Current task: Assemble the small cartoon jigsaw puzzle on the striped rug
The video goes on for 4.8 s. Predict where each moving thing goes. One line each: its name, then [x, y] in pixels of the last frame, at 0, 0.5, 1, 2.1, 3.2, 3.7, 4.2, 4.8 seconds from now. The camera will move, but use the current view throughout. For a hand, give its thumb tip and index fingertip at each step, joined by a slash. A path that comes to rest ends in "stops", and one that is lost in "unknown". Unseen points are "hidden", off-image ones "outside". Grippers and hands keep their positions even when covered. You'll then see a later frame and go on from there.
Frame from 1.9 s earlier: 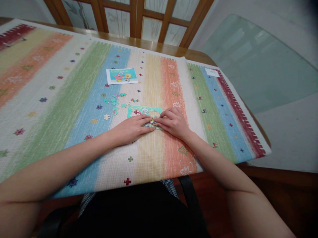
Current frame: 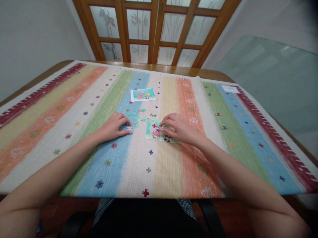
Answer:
pale whitish jigsaw piece: [129, 128] [132, 124] [142, 125] [154, 126] [154, 123] [153, 126] hidden hidden
left hand: [132, 134]/[129, 126] [132, 124]/[130, 127] [143, 121]/[141, 128] [153, 127]/[148, 130] [156, 120]/[148, 126] [152, 125]/[149, 129] [146, 129]/[147, 128] [147, 134]/[150, 130]
right hand: [162, 130]/[160, 127] [140, 126]/[136, 125] [142, 129]/[146, 131] [159, 141]/[157, 140] [155, 121]/[156, 130] [154, 124]/[155, 132] [153, 125]/[157, 130] [152, 126]/[155, 129]

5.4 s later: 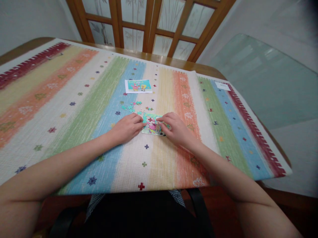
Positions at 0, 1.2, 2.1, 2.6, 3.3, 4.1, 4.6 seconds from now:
small pink and white jigsaw piece: hidden [133, 102] [153, 122] [152, 122] [153, 122] hidden hidden
left hand: [142, 128]/[146, 125] [131, 105]/[132, 102] [149, 122]/[149, 122] [149, 123]/[150, 122] [152, 121]/[153, 122] [144, 109]/[146, 107] [116, 112]/[118, 110]
right hand: [159, 123]/[156, 123] [159, 123]/[154, 121] [154, 122]/[150, 123] [153, 126]/[150, 126] [157, 132]/[153, 133] [154, 130]/[150, 131] [166, 118]/[160, 117]

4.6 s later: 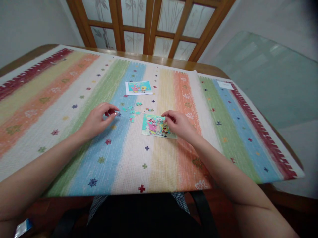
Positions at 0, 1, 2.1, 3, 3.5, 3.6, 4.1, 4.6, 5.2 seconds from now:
turquoise and white jigsaw piece: [132, 120] [133, 121] [150, 120] [150, 118] [157, 118] [158, 122] [155, 124] [154, 123] hidden
left hand: [116, 114]/[119, 112] [131, 122]/[131, 119] [147, 129]/[151, 128] [150, 122]/[149, 117] [153, 115]/[150, 115] [153, 116]/[150, 116] [152, 118]/[148, 119] [151, 119]/[148, 118] [152, 116]/[148, 115]
right hand: [167, 119]/[161, 118] [134, 123]/[134, 121] [153, 117]/[151, 118] [153, 117]/[152, 119] [161, 118]/[160, 121] [161, 123]/[160, 125] [158, 125]/[160, 129] [156, 125]/[158, 128] [157, 126]/[155, 126]

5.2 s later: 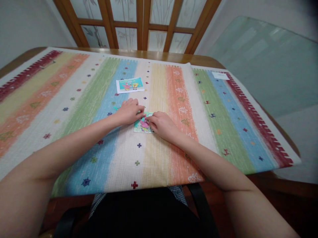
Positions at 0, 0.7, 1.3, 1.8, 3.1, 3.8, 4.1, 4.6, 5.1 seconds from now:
dark multicolored jigsaw piece: hidden hidden hidden [148, 105] [139, 102] [159, 114] [159, 116] stops
left hand: [144, 113]/[141, 113] [116, 112]/[117, 107] [117, 114]/[121, 109] [118, 114]/[123, 110] [138, 105]/[136, 106] [160, 113]/[155, 115] [158, 115]/[154, 117] [162, 116]/[157, 117] [162, 119]/[158, 115]
right hand: [149, 122]/[147, 123] [146, 107]/[141, 106] [142, 109]/[142, 110] [148, 103]/[147, 104] [139, 101]/[140, 103] [170, 129]/[166, 130] [165, 137]/[162, 136] stops

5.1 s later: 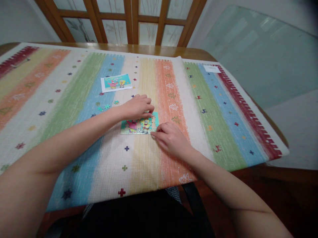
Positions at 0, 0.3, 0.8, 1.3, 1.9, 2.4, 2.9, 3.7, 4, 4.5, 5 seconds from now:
pale pinkish jigsaw piece: hidden hidden hidden hidden hidden hidden hidden [133, 107] [130, 107] [139, 108] [137, 122]
left hand: [152, 118]/[148, 114] [152, 115]/[148, 115] [120, 117]/[118, 119] [136, 120]/[131, 121] [134, 116]/[131, 119] [109, 115]/[108, 116] [103, 119]/[99, 122] [95, 108]/[97, 107] [115, 111]/[118, 108] [138, 111]/[137, 120] [132, 128]/[135, 128]
right hand: [154, 137]/[152, 138] [154, 137]/[152, 137] [154, 137]/[152, 136] [154, 136]/[152, 136] [154, 136]/[152, 135] [154, 135]/[153, 136] [150, 116]/[149, 118] [137, 106]/[135, 106] [135, 108]/[134, 107] [137, 108]/[140, 107] [138, 122]/[139, 121]

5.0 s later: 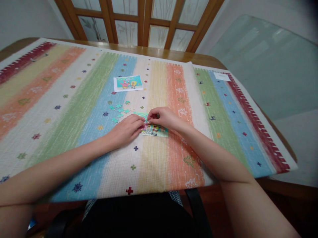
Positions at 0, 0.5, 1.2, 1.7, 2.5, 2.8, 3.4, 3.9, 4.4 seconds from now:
turquoise patterned jigsaw piece: [127, 102] [127, 102] [127, 102] [127, 102] [127, 103] [128, 103] [133, 100] [165, 123] [165, 126]
left hand: [142, 129]/[145, 129] [141, 130]/[146, 128] [142, 130]/[148, 126] [140, 129]/[146, 125] [115, 114]/[115, 107] [117, 113]/[117, 106] [117, 112]/[119, 107] [145, 125]/[148, 120] [164, 127]/[160, 130]
right hand: [147, 123]/[149, 122] [154, 132]/[151, 126] [151, 132]/[150, 126] [153, 127]/[151, 125] [129, 105]/[130, 104] [130, 106]/[130, 103] [134, 104]/[134, 100] [166, 126]/[163, 122] [167, 128]/[167, 122]

